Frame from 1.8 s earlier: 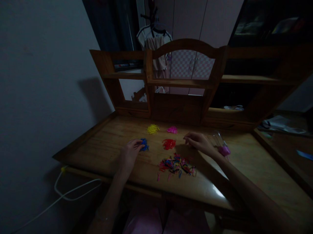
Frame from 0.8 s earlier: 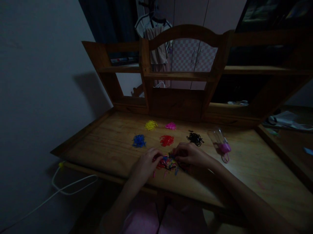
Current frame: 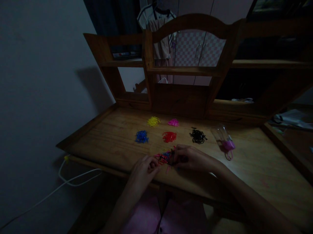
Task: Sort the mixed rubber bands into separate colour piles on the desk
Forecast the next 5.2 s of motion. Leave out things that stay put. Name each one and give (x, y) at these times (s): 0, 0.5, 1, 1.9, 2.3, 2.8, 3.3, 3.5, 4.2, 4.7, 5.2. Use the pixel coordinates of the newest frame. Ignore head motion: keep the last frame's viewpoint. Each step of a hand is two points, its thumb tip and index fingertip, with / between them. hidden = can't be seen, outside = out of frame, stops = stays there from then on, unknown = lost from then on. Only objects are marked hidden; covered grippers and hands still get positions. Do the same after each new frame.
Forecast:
left hand: (159, 167)/(158, 167) (168, 168)/(168, 170) (168, 171)/(169, 173) (167, 141)/(169, 139) (164, 161)/(166, 157) (185, 167)/(186, 164) (184, 163)/(185, 161) (182, 159)/(184, 153) (179, 152)/(178, 152) (178, 150)/(178, 148) (179, 174)/(182, 170)
right hand: (178, 167)/(175, 164) (178, 159)/(177, 158) (177, 155)/(178, 156) (184, 146)/(183, 146) (189, 159)/(188, 158) (196, 162)/(192, 161) (194, 152)/(192, 150) (192, 152)/(188, 150) (192, 162)/(189, 160) (188, 164)/(186, 162) (190, 156)/(188, 154)

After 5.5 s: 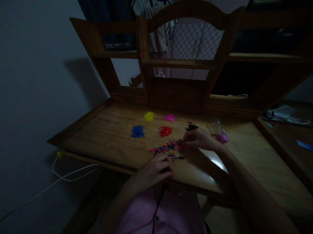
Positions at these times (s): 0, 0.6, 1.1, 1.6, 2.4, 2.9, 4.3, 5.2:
red rubber band: (172, 174) (181, 133) hidden hidden hidden hidden hidden hidden
left hand: (174, 173)/(174, 173) (181, 138)/(185, 135) (186, 127)/(191, 127) (185, 160)/(184, 157) (168, 133)/(169, 132) (182, 163)/(181, 159) (136, 133)/(137, 133) (177, 150)/(176, 150)
right hand: (185, 144)/(184, 144) (199, 127)/(200, 128) (196, 126)/(196, 127) (196, 123)/(196, 127) (197, 122)/(196, 127) (188, 154)/(186, 153) (185, 151)/(185, 147) (180, 149)/(178, 145)

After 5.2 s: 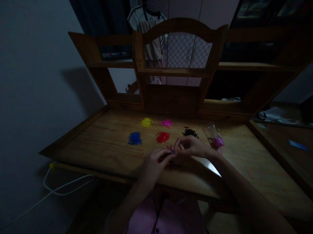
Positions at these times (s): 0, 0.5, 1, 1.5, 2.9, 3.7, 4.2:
blue rubber band: (173, 152) (134, 137) hidden hidden hidden hidden hidden
left hand: (174, 156)/(173, 155) (135, 137)/(133, 136) (139, 144)/(140, 144) (141, 152)/(142, 151) (182, 151)/(183, 151) (167, 155)/(169, 155) (176, 154)/(177, 152)
right hand: (178, 155)/(176, 150) (186, 155)/(185, 148) (186, 150)/(185, 149) (191, 149)/(190, 148) (192, 147)/(191, 146) (187, 147)/(186, 147) (187, 148)/(187, 147)

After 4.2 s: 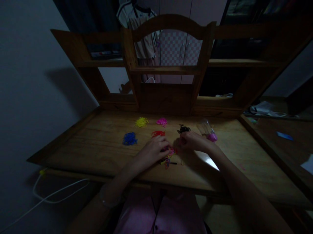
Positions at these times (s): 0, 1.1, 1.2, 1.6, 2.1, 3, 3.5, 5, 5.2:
pink rubber band: hidden hidden hidden (181, 143) (159, 120) (157, 117) (156, 118) hidden hidden
left hand: (172, 152)/(172, 150) (182, 151)/(182, 147) (182, 153)/(182, 149) (180, 144)/(180, 143) (159, 120)/(160, 119) (155, 116)/(156, 117) (156, 116)/(156, 117) (151, 157)/(155, 158) (151, 157)/(155, 158)
right hand: (183, 145)/(183, 144) (185, 132)/(184, 130) (185, 132)/(184, 130) (185, 131)/(184, 130) (179, 126)/(178, 125) (166, 121)/(164, 120) (172, 152)/(171, 151) (173, 151)/(173, 152) (174, 148)/(174, 149)

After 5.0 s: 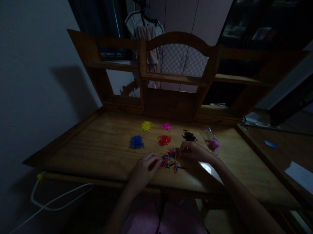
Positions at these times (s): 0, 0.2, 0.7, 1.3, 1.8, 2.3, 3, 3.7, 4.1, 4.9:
pink rubber band: hidden hidden hidden hidden hidden (183, 151) (177, 136) (169, 125) hidden hidden
right hand: (181, 155)/(180, 156) (182, 153)/(181, 154) (186, 150)/(185, 150) (183, 156)/(181, 156) (184, 157)/(182, 156) (185, 156)/(185, 156) (179, 137)/(178, 137) (170, 126)/(169, 126) (178, 123)/(177, 125) (189, 156)/(185, 158)

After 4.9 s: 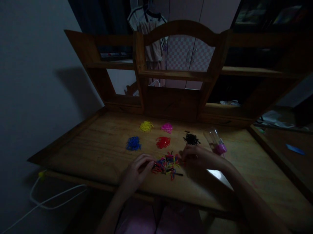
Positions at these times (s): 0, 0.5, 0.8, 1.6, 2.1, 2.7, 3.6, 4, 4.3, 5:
red rubber band: hidden hidden hidden (185, 152) (181, 149) (180, 149) (169, 138) hidden hidden hidden
left hand: (153, 162)/(156, 163) (153, 163)/(156, 164) (153, 163)/(156, 165) (153, 163)/(156, 164) (153, 163)/(156, 165) (153, 162)/(156, 164) (153, 162)/(156, 165) (151, 160)/(154, 161) (154, 156)/(157, 154) (151, 141)/(151, 140)
right hand: (189, 162)/(184, 163) (187, 163)/(185, 163) (190, 163)/(188, 162) (188, 155)/(187, 154) (186, 152)/(182, 150) (183, 150)/(182, 150) (171, 137)/(169, 137) (179, 144)/(177, 145) (181, 144)/(178, 144) (185, 140)/(183, 139)

